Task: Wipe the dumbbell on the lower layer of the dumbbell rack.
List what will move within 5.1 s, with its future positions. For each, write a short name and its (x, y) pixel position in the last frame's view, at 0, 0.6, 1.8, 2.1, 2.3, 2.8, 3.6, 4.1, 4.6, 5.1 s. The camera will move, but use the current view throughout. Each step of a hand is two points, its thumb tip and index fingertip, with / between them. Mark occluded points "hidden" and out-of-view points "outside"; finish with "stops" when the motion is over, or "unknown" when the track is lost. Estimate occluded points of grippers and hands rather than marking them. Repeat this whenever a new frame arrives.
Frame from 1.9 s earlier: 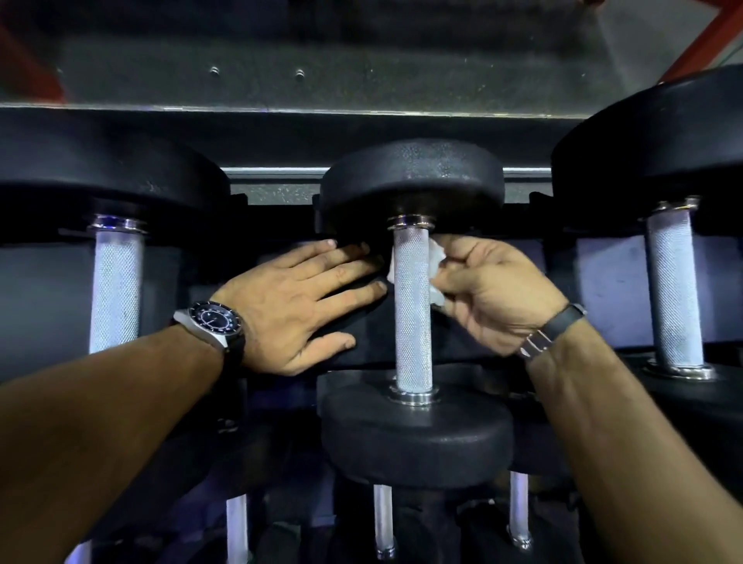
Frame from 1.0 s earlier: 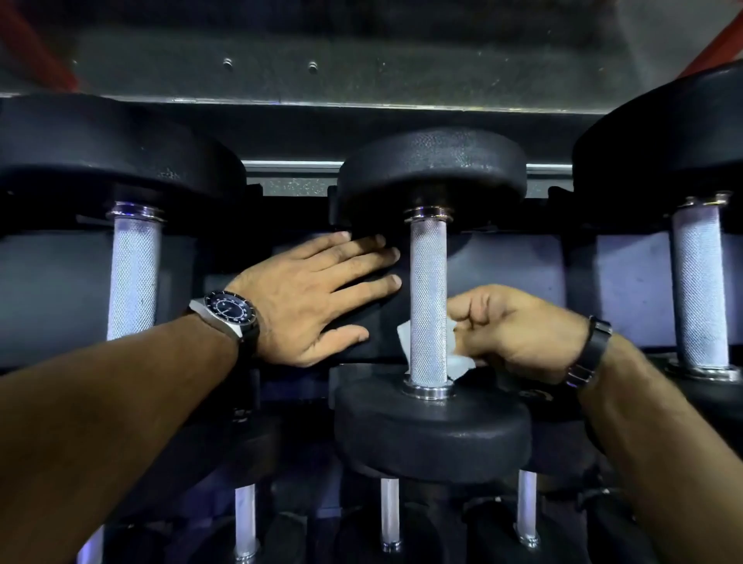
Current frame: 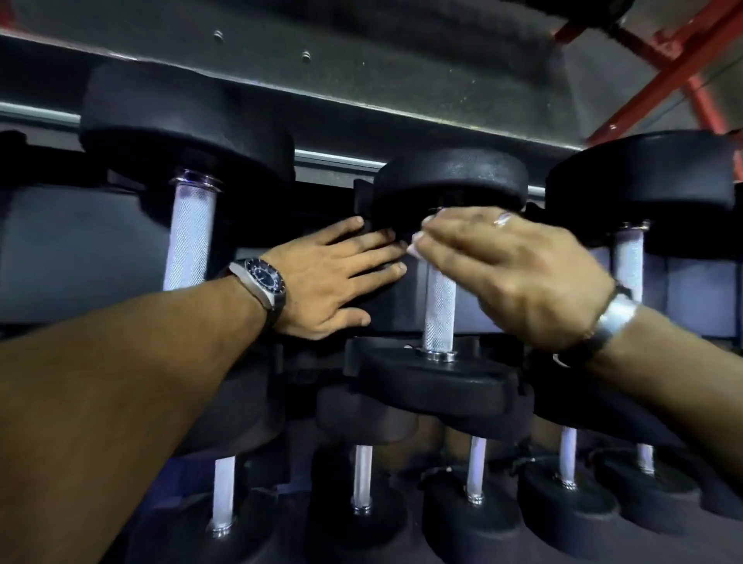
white wipe: (414, 245) hidden hidden (403, 290) (392, 265) (218, 201) (137, 226) (150, 207) (157, 212) (159, 212)
left hand: (371, 308)/(398, 253) (372, 307)/(395, 256) (372, 307)/(394, 257) (366, 311)/(403, 270) (340, 293)/(370, 269) (59, 273)/(75, 255) (158, 297)/(180, 238) (159, 294)/(186, 228) stops
right hand: (463, 240)/(431, 231) (425, 280)/(424, 270) (404, 327)/(395, 333) (428, 292)/(412, 288) (425, 280)/(387, 245) (222, 214)/(223, 207) (118, 259)/(156, 243) (171, 218)/(162, 202) (162, 210)/(168, 194) (172, 224)/(168, 209)

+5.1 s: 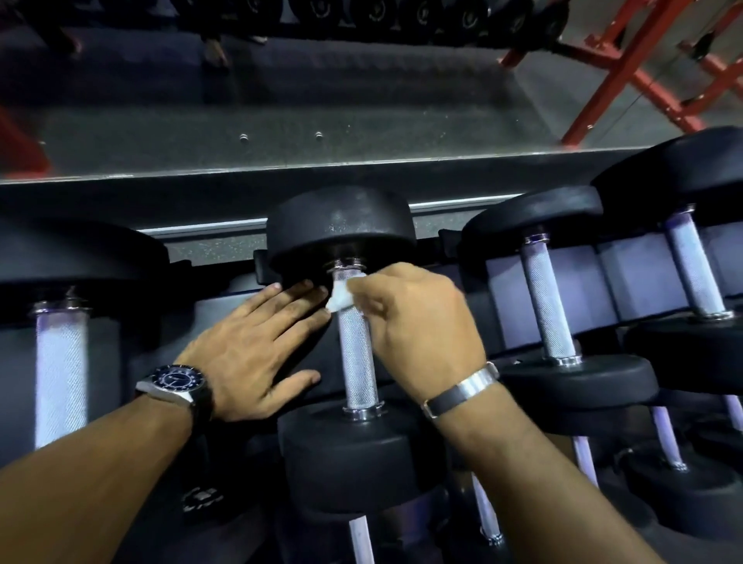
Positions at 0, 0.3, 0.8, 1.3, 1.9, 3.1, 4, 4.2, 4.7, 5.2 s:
white wipe: (341, 297) (331, 323) (331, 346) (335, 376) (328, 296) (362, 304) (369, 320) (372, 332) (375, 360) (342, 321)
right hand: (357, 304)/(343, 293) (347, 329)/(332, 324) (344, 348)/(333, 342) (343, 371)/(338, 367) (332, 291)/(327, 286) (383, 310)/(363, 299) (394, 333)/(380, 339) (395, 344)/(381, 345) (379, 356)/(380, 370) (362, 339)/(335, 310)

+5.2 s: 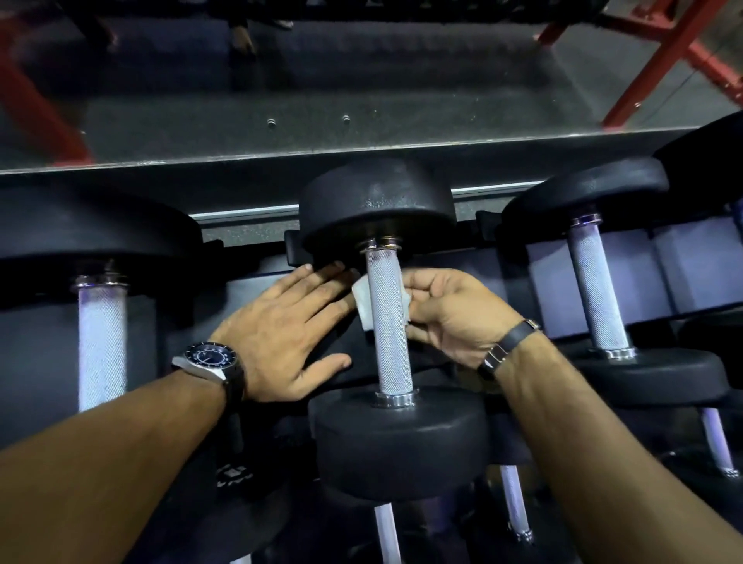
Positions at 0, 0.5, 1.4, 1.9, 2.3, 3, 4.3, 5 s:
white wipe: (374, 302) (375, 288) (390, 304) (378, 342) (380, 313) hidden hidden (340, 383)
right hand: (394, 322)/(368, 291) (394, 285)/(367, 273) (398, 326)/(373, 300) (394, 356)/(366, 337) (384, 338)/(361, 314) (362, 297)/(354, 285) (371, 366)/(373, 344) (338, 367)/(320, 380)

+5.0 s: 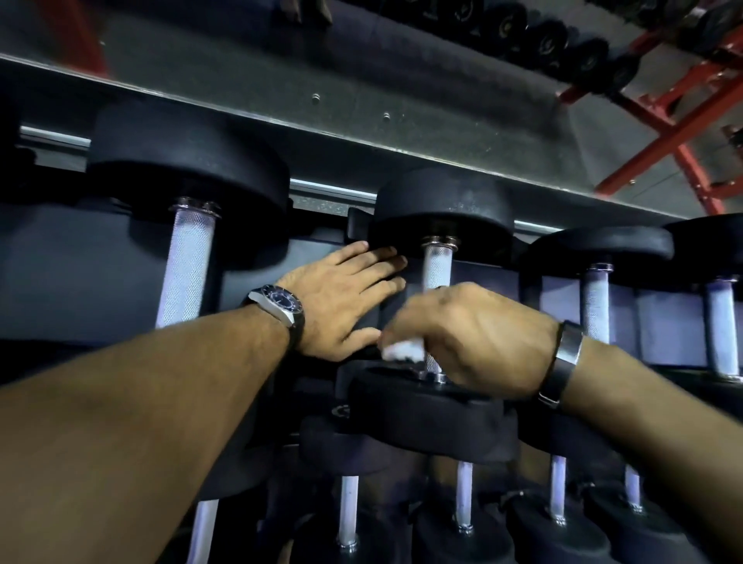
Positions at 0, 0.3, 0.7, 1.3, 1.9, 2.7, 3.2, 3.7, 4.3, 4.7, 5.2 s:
white wipe: (403, 350) (387, 320) (295, 298) (201, 211) (154, 236) (160, 253) (150, 263) (144, 297) (144, 286) (142, 325) (137, 354)
left hand: (383, 329)/(395, 274) (372, 323)/(396, 284) (212, 284)/(222, 256) (167, 301)/(183, 256) (162, 303)/(181, 263) (162, 306)/(195, 260) (162, 308)/(188, 263) (160, 306)/(196, 252) stops
right hand: (411, 336)/(378, 345) (393, 316)/(402, 281) (316, 327)/(283, 268) (207, 216)/(192, 197) (151, 269)/(157, 239) (172, 283)/(173, 257) (159, 281)/(168, 271) (158, 314)/(162, 303) (144, 311)/(155, 309) (148, 337)/(152, 339) (150, 370)/(124, 394)

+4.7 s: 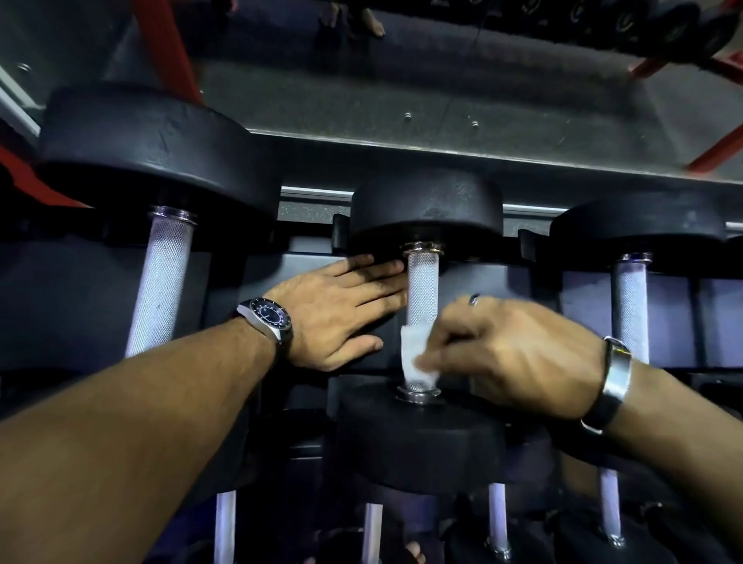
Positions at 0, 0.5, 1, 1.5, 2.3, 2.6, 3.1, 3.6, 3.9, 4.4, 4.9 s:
white wipe: (418, 355) (418, 380) (443, 284) (445, 291) (447, 312) (444, 341) (440, 279) (430, 280) (414, 286) (430, 291) (422, 318)
right hand: (438, 366)/(418, 366) (425, 393)/(427, 415) (451, 293)/(429, 261) (451, 302)/(429, 287) (458, 326)/(433, 308) (447, 338)/(431, 359) (447, 300)/(436, 290) (427, 307)/(410, 275) (421, 318)/(399, 285) (426, 322)/(409, 293) (422, 350)/(401, 327)

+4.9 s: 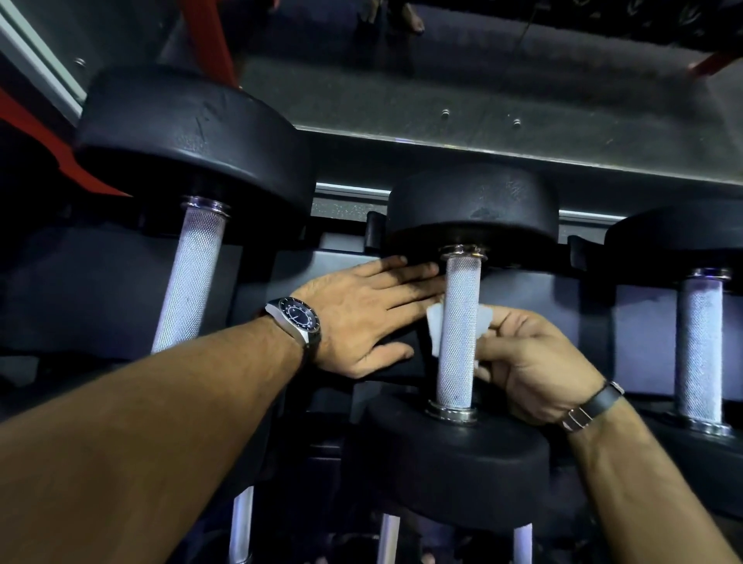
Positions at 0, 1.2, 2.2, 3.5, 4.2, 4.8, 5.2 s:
white wipe: (459, 327) (487, 272) hidden hidden (380, 320) (185, 250) (175, 252)
left hand: (411, 340)/(434, 283) (390, 345)/(430, 289) (393, 344)/(423, 290) (390, 345)/(427, 292) (323, 322)/(368, 271) (130, 310)/(161, 264) (169, 300)/(196, 244)
right hand: (456, 362)/(435, 336) (546, 284)/(501, 250) (433, 341)/(435, 316) (416, 390)/(450, 406) (403, 357)/(360, 303) (174, 249)/(158, 234) (172, 234)/(166, 210)

